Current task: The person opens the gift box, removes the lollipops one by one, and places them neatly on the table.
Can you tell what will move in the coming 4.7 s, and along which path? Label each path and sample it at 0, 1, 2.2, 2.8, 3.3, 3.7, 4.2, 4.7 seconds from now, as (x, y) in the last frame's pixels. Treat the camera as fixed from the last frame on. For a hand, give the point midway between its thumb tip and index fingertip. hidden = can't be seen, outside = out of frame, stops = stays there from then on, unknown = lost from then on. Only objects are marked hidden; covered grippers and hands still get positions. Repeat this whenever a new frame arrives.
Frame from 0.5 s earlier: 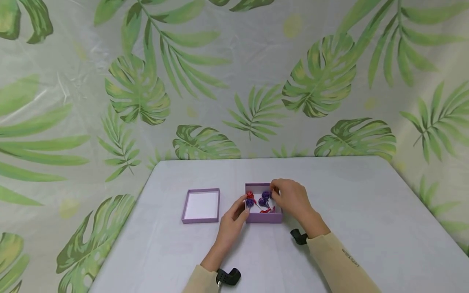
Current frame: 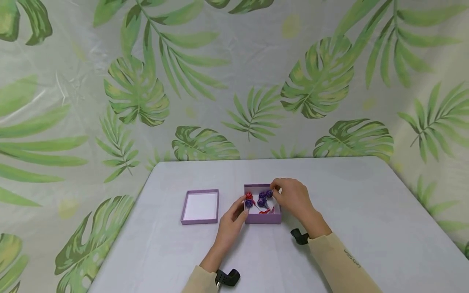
purple lollipop: (268, 194) (268, 190) (282, 188) (288, 195) (288, 202) (287, 206) (286, 209) (286, 210)
right hand: (275, 189) (278, 184) (293, 182) (300, 189) (299, 195) (299, 199) (299, 202) (305, 205)

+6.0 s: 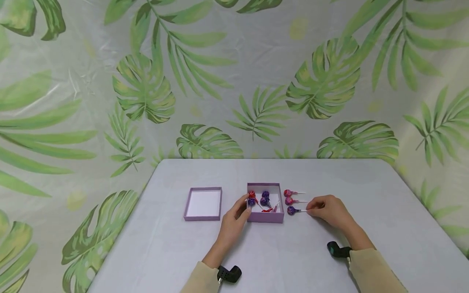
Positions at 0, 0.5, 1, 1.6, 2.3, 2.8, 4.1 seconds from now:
right hand: (309, 209) (309, 208) (309, 209) (308, 201) (287, 192) (275, 199) (275, 207)

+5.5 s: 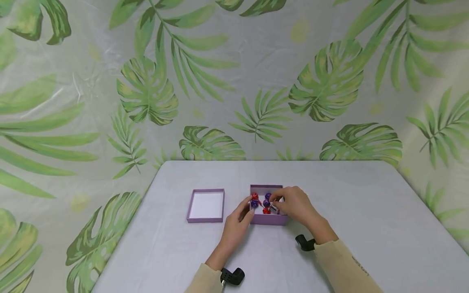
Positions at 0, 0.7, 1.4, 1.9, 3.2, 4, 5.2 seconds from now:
red lollipop: (267, 211) (266, 206) (266, 205) (271, 197) (293, 211) (295, 221) (298, 221)
right hand: (274, 202) (274, 199) (276, 196) (282, 191) (304, 203) (305, 212) (312, 218)

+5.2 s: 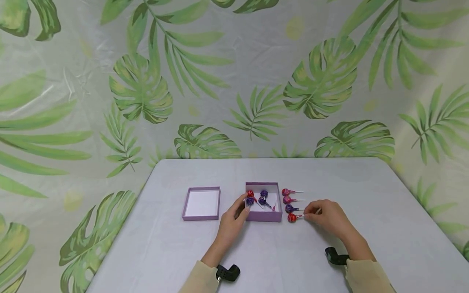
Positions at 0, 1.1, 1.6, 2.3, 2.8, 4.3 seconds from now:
right hand: (307, 215) (307, 217) (307, 217) (308, 206) (297, 199) (265, 201)

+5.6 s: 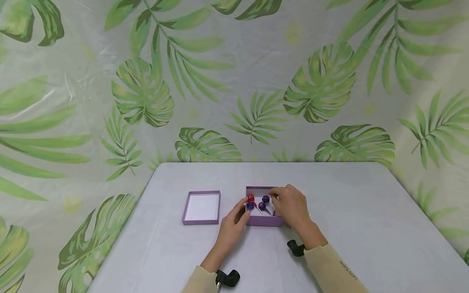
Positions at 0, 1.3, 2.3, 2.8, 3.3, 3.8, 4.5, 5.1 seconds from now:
purple lollipop: (266, 199) (266, 195) (281, 203) (288, 209) (291, 223) (292, 228) (294, 229) (295, 231)
right hand: (273, 194) (276, 190) (293, 197) (301, 204) (304, 216) (303, 219) (305, 222) (311, 227)

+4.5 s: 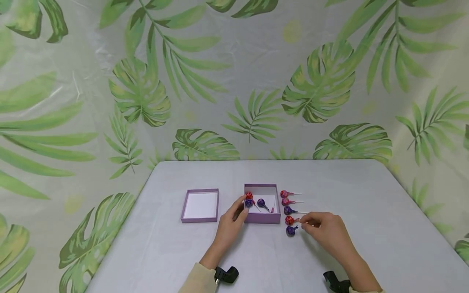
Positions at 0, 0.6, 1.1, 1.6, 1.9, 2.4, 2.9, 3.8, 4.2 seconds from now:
right hand: (303, 223) (309, 228) (307, 232) (307, 232) (307, 232) (310, 231) (306, 221) (287, 208) (280, 205)

